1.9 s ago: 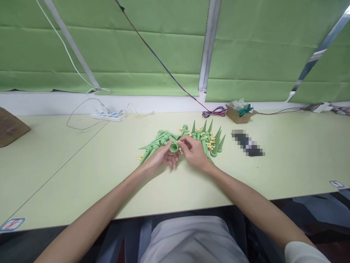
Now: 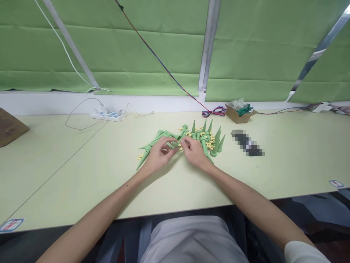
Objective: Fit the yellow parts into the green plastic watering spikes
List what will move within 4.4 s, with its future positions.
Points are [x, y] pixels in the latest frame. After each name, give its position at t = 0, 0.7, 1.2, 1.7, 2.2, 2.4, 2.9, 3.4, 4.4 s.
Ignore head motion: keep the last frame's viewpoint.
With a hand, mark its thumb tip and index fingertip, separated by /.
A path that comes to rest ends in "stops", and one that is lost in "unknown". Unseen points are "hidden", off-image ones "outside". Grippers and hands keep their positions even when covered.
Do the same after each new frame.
left hand: [179, 148]/[177, 144] [178, 142]/[178, 156] [180, 150]/[173, 156] [178, 150]/[172, 151] [173, 149]/[177, 147] [174, 149]/[177, 144] [175, 139]/[175, 155] [176, 143]/[176, 154] [179, 148]/[176, 152]

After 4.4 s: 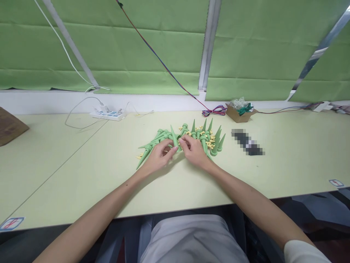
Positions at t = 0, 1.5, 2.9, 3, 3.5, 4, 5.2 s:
green plastic watering spike: [175, 139] [175, 143] [177, 147] [177, 148] [179, 148] [176, 145] [175, 150]

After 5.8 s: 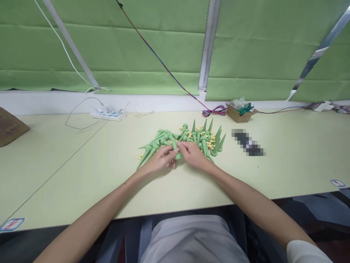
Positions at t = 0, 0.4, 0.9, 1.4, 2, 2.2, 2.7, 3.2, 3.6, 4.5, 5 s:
left hand: [181, 150]/[177, 157] [178, 152]/[175, 157] [179, 148]/[178, 144] [179, 141]/[179, 156] [182, 149]/[175, 158] [182, 151]/[175, 157] [179, 149]/[176, 151] [179, 141]/[179, 154] [179, 145]/[178, 152] [182, 151]/[176, 156] [181, 145]/[179, 151]
right hand: [177, 143]/[184, 153] [179, 142]/[187, 152] [181, 136]/[188, 148] [181, 137]/[187, 148] [180, 138]/[187, 149] [180, 136]/[187, 149] [178, 135]/[188, 148] [181, 136]/[187, 148] [178, 140]/[182, 151] stops

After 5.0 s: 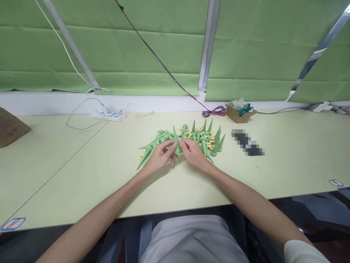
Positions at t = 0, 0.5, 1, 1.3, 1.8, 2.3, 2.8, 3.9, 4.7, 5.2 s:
green plastic watering spike: [177, 142] [176, 141] [176, 141] [177, 141] [177, 141] [176, 141] [177, 142] [175, 141] [173, 152] [172, 156]
small yellow valve part: hidden hidden hidden hidden hidden [177, 150] [177, 150] [176, 150] [177, 157] [176, 157]
left hand: [181, 145]/[179, 151] [178, 145]/[177, 156] [179, 146]/[177, 157] [179, 146]/[178, 157] [180, 147]/[178, 157] [179, 144]/[176, 155] [178, 144]/[175, 156] [179, 149]/[173, 154] [178, 152]/[172, 153] [175, 149]/[171, 152]
right hand: [177, 139]/[185, 151] [172, 147]/[178, 154] [171, 149]/[176, 152] [171, 149]/[176, 153] [171, 149]/[176, 152] [168, 150]/[178, 157] [169, 151]/[180, 157] [169, 152]/[176, 160] [184, 136]/[189, 144] [185, 141]/[184, 144]

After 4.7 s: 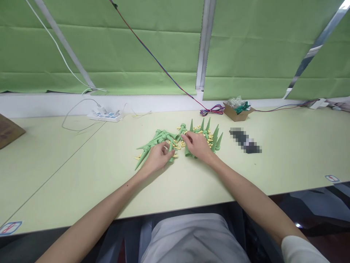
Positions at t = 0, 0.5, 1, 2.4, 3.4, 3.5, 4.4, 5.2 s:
green plastic watering spike: [171, 152] [170, 156] [170, 156] [170, 156] [170, 156] [170, 156] [169, 150] [166, 139]
small yellow valve part: [175, 156] [174, 157] [174, 157] [174, 157] [174, 157] [174, 157] hidden [170, 144]
left hand: [176, 151]/[171, 153] [174, 149]/[170, 152] [173, 144]/[170, 151] [175, 149]/[174, 149] [172, 146]/[172, 148] [172, 146]/[171, 147] [172, 145]/[171, 139] [170, 139]/[167, 140]

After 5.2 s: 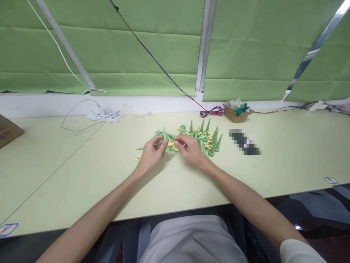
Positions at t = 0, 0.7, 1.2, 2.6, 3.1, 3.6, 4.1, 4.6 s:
left hand: [170, 140]/[167, 141] [173, 141]/[171, 144] [172, 141]/[169, 145] [172, 141]/[170, 146] [175, 143]/[171, 150] stops
right hand: [176, 142]/[174, 145] [175, 144]/[173, 146] [174, 144]/[172, 146] [173, 145]/[174, 149] [173, 143]/[179, 154] [173, 146]/[176, 152] [172, 147]/[173, 147] [173, 145]/[179, 153]

